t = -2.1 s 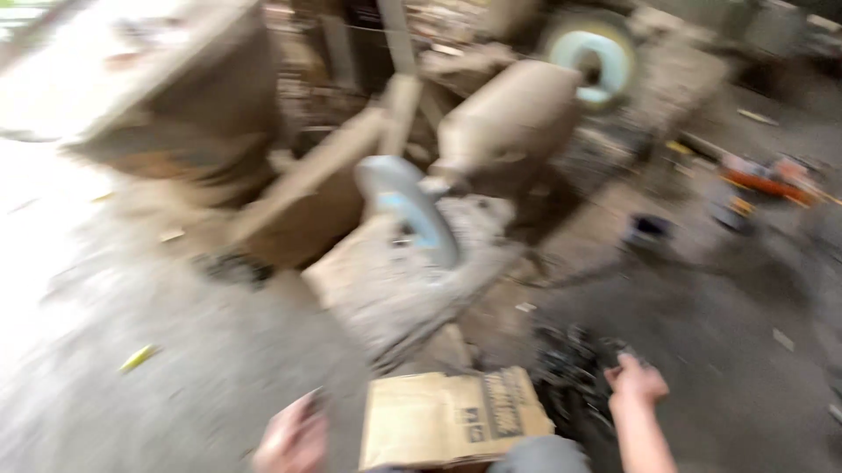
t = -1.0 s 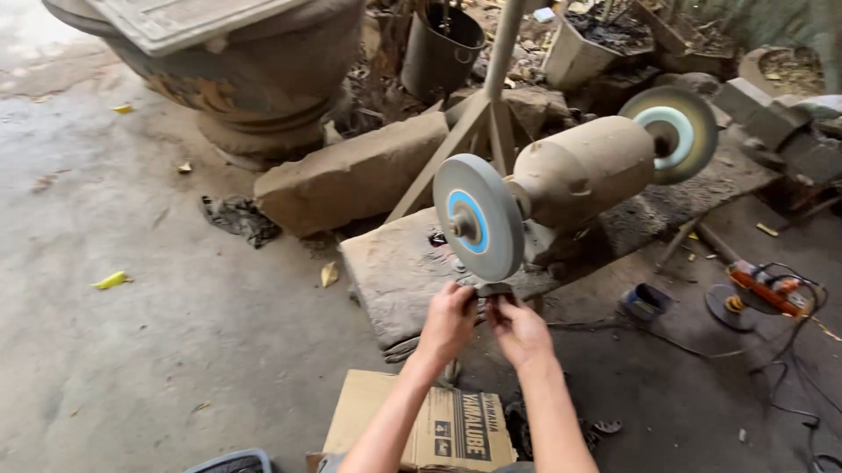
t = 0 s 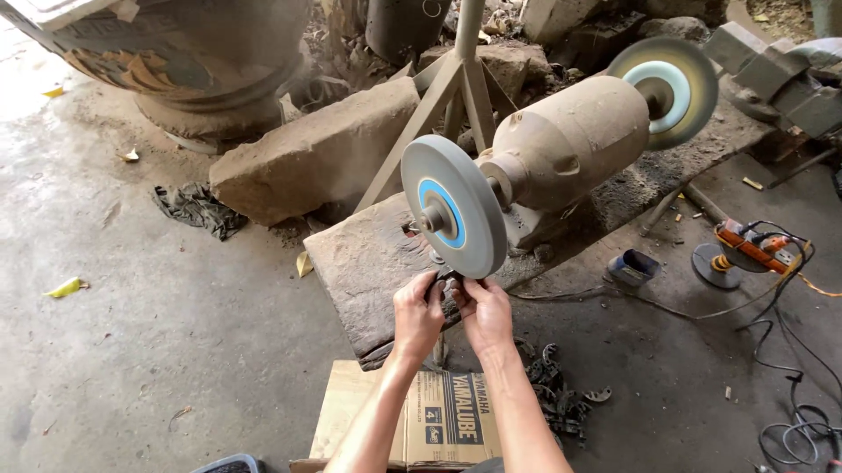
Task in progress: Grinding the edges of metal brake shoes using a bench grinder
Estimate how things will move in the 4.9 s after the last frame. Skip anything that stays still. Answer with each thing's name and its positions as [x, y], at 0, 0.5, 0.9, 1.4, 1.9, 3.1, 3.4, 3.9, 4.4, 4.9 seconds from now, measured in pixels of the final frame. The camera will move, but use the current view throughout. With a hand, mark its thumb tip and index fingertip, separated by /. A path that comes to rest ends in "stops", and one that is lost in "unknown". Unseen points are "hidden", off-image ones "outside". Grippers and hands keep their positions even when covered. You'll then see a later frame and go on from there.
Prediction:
curved dark metal brake shoe: [446, 279] [446, 275] [446, 276] [463, 275] [448, 276] [455, 276] [448, 270] [446, 274] [448, 272] [439, 273]
left hand: [441, 282]/[444, 278] [443, 281]/[445, 279] [441, 278]/[444, 275] [456, 284]/[456, 275] [444, 289]/[449, 287] [453, 288]/[454, 283] [438, 293]/[442, 287] [441, 297]/[448, 292] [439, 294]/[444, 286] [429, 295]/[431, 289]
right hand: [468, 275]/[467, 270] [467, 273]/[466, 268] [464, 273]/[465, 269] [481, 272]/[482, 269] [462, 274]/[462, 270] [472, 270]/[472, 269] [457, 268]/[458, 265] [461, 269]/[458, 268] [460, 267]/[455, 266] [451, 276]/[446, 272]

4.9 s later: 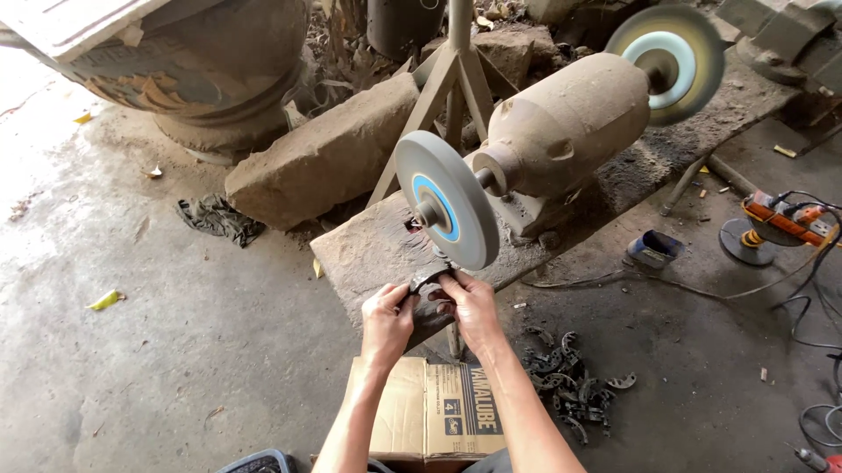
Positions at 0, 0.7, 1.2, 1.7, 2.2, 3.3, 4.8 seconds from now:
curved dark metal brake shoe: [429, 275] [436, 274] [448, 276] [447, 277] [461, 276] [458, 273] [435, 273]
left hand: [419, 298]/[421, 292] [430, 286]/[431, 282] [438, 290]/[439, 285] [437, 291]/[434, 279] [455, 276]/[460, 276] [453, 286]/[456, 288] [423, 292]/[423, 285]
right hand: [442, 277]/[438, 272] [455, 268]/[452, 269] [463, 275]/[462, 268] [464, 275]/[464, 272] [486, 263]/[488, 260] [484, 268]/[482, 265] [447, 275]/[447, 272]

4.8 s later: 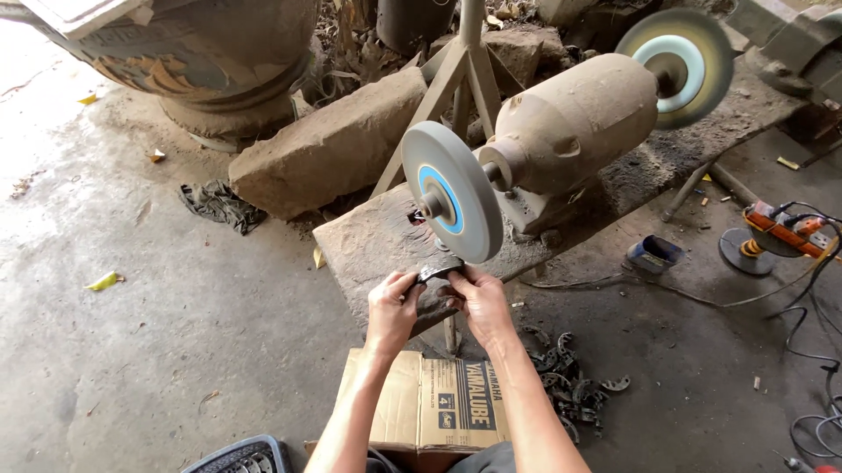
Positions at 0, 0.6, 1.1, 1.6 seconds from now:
curved dark metal brake shoe: [438, 268] [441, 265] [440, 270] [470, 267]
left hand: [426, 286]/[426, 279] [426, 283]/[426, 275] [429, 294]/[431, 284] [456, 274]/[458, 273]
right hand: [449, 270]/[449, 267] [449, 270]/[448, 266] [450, 270]/[447, 268] [489, 271]/[478, 266]

